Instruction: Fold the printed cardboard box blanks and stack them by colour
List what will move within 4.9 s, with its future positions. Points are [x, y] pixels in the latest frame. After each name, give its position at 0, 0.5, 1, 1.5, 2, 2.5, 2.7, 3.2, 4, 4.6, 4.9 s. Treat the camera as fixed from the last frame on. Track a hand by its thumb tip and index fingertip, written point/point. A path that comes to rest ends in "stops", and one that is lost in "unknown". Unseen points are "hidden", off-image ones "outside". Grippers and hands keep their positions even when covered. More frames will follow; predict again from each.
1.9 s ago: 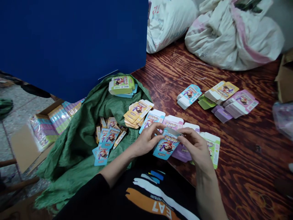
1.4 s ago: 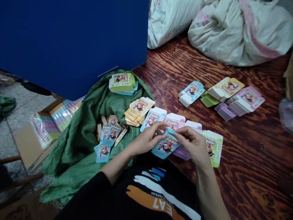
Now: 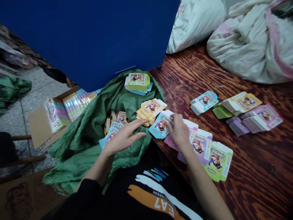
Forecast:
blue printed cardboard box: [162, 125] [173, 137] [166, 142] [168, 146] [173, 145] [172, 149] [170, 150] [171, 149] [120, 127] [123, 117] [123, 117]
blue printed cardboard box: hidden [163, 122] [163, 122] [163, 122] [163, 122] [163, 122] [163, 122] [163, 122] [162, 124] [164, 138] [174, 142]
left hand: [146, 133]/[149, 119] [176, 159]/[183, 138] [177, 155]/[176, 148] [173, 141]/[176, 143] [171, 139]/[173, 125] [170, 142]/[170, 127] [170, 145]/[174, 129] [169, 142]/[172, 128] [125, 122]/[127, 115] [171, 157]/[177, 135] [179, 156]/[177, 147]
right hand: [168, 122]/[168, 119] [183, 132]/[182, 135] [183, 137]/[179, 140] [182, 140]/[178, 137] [187, 137]/[184, 137] [185, 141]/[183, 141] [180, 140]/[181, 140] [182, 141]/[178, 137] [163, 130]/[163, 116] [174, 136]/[174, 141] [187, 142]/[184, 139]

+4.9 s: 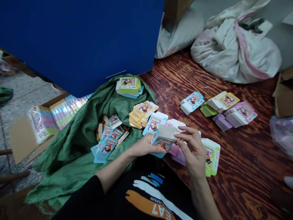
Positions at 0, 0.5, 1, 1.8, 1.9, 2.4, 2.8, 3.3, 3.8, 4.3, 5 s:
blue printed cardboard box: [163, 141] [167, 146] [167, 143] [166, 154] [167, 154] [164, 157] [126, 144] [124, 138] stops
pink printed cardboard box: [175, 127] [175, 127] [175, 127] [175, 127] [175, 127] [175, 127] [173, 136] [177, 140] [172, 149] [173, 145] [171, 148]
left hand: [169, 154]/[169, 146] [173, 152]/[174, 149] [166, 142]/[167, 133] [165, 153]/[166, 133] [165, 154]/[168, 133] [165, 155]/[171, 141] [131, 137]/[135, 129] [169, 157]/[171, 132] [177, 152]/[174, 152] [171, 140]/[171, 131] [168, 146]/[169, 130]
right hand: [176, 139]/[173, 137] [179, 141]/[174, 132] [179, 135]/[176, 134] [174, 142]/[175, 140] [175, 142]/[176, 142] [173, 148]/[170, 146] [172, 142]/[173, 131] [179, 138]/[179, 138] [184, 140]/[176, 138] [183, 137]/[185, 136] [179, 141]/[179, 142]

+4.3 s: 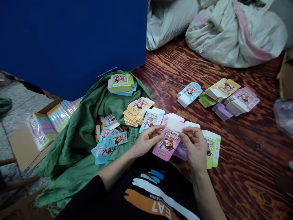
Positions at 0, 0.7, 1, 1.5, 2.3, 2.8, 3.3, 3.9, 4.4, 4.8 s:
pink printed cardboard box: [167, 142] [165, 146] [165, 149] [162, 151] [113, 119] stops
pink printed cardboard box: [174, 119] [174, 119] [174, 119] [174, 119] [167, 130] [168, 147] [168, 143] [161, 149] [160, 153] [149, 154]
left hand: [166, 137]/[166, 127] [164, 143]/[164, 127] [165, 146]/[168, 129] [163, 147]/[169, 134] [148, 139]/[150, 120] [177, 155]/[172, 149] [168, 140]/[169, 130] [161, 149]/[162, 132] [160, 151]/[162, 132] [150, 148]/[154, 140]
right hand: [179, 132]/[181, 131] [174, 137]/[175, 138] [173, 137]/[173, 138] [171, 144]/[167, 145] [173, 126]/[172, 124] [182, 139]/[176, 138] [179, 133]/[184, 130] [166, 139]/[168, 141] [168, 142]/[165, 142] [167, 138]/[163, 135]

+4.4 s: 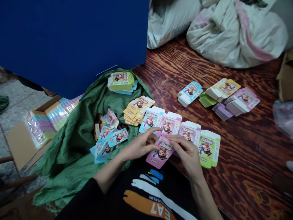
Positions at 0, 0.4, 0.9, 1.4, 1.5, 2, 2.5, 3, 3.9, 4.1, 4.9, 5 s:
pink printed cardboard box: [160, 152] [149, 153] [107, 125] stops
pink printed cardboard box: [170, 124] [170, 124] [164, 128] [159, 145] [161, 145] [144, 142] [128, 175] [118, 202] [116, 207] [120, 206] [109, 194] [89, 186]
left hand: [161, 150]/[163, 131] [150, 147]/[155, 139] [140, 137]/[142, 120] [172, 153]/[170, 145] [170, 147]/[170, 142] [151, 134]/[154, 124] [143, 157]/[142, 142] [137, 169]/[138, 151] [134, 171]/[141, 156] [136, 174]/[143, 154] [122, 163]/[127, 151] [109, 149]/[113, 136]
right hand: [169, 141]/[166, 141] [168, 137]/[164, 134] [171, 123]/[172, 120] [181, 135]/[174, 136] [177, 135]/[170, 133] [163, 129]/[159, 129] [153, 144]/[153, 135] [141, 158]/[145, 153] [138, 165]/[138, 163] [140, 168]/[140, 165] [141, 160]/[130, 157] [138, 162]/[123, 154]

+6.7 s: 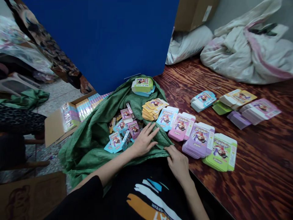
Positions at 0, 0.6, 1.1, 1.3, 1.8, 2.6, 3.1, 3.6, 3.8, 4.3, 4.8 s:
pink printed cardboard box: [182, 126] [182, 126] [182, 126] [182, 126] [182, 126] [182, 126] [182, 126] [181, 127] [182, 127] [198, 124] [176, 141]
green woven sack: [101, 139] [102, 137] [101, 138] [101, 138] [105, 136] [107, 135] [111, 131] [108, 134] stops
left hand: [154, 141]/[157, 128] [150, 137]/[154, 134] [151, 134]/[156, 125] [151, 134]/[154, 128] [153, 135]/[157, 128] [158, 137]/[161, 131] [165, 144]/[168, 139] [163, 142]/[167, 138] [164, 141]/[169, 138] [168, 137]/[172, 131] [188, 148]/[186, 148]
right hand: [171, 156]/[163, 150] [170, 155]/[163, 149] [171, 154]/[163, 149] [171, 155]/[163, 149] [176, 158]/[167, 152] [174, 151]/[170, 146] [187, 154]/[177, 143] [179, 130]/[182, 117] [182, 128]/[183, 116] [206, 123]/[207, 118] [189, 132]/[185, 137]

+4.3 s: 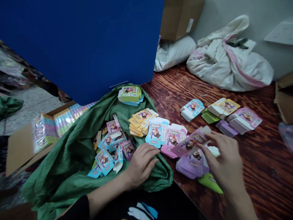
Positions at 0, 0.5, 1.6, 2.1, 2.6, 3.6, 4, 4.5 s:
pink printed cardboard box: [190, 143] [167, 167] [172, 163] [171, 175] [170, 173] [170, 177] [170, 179] [165, 182]
left hand: [157, 160]/[162, 152] [181, 182]/[178, 174] [171, 158]/[171, 150] [169, 169]/[172, 156] [169, 168]/[170, 150] [170, 171]/[175, 155] [172, 172]/[176, 162] [167, 169]/[172, 160]
right hand: [198, 143]/[198, 136] [181, 157]/[177, 161] [185, 153]/[190, 153] [183, 159]/[183, 160] [181, 162]/[182, 164] [179, 167]/[176, 165] [181, 167]/[177, 168] [176, 166]/[172, 167]

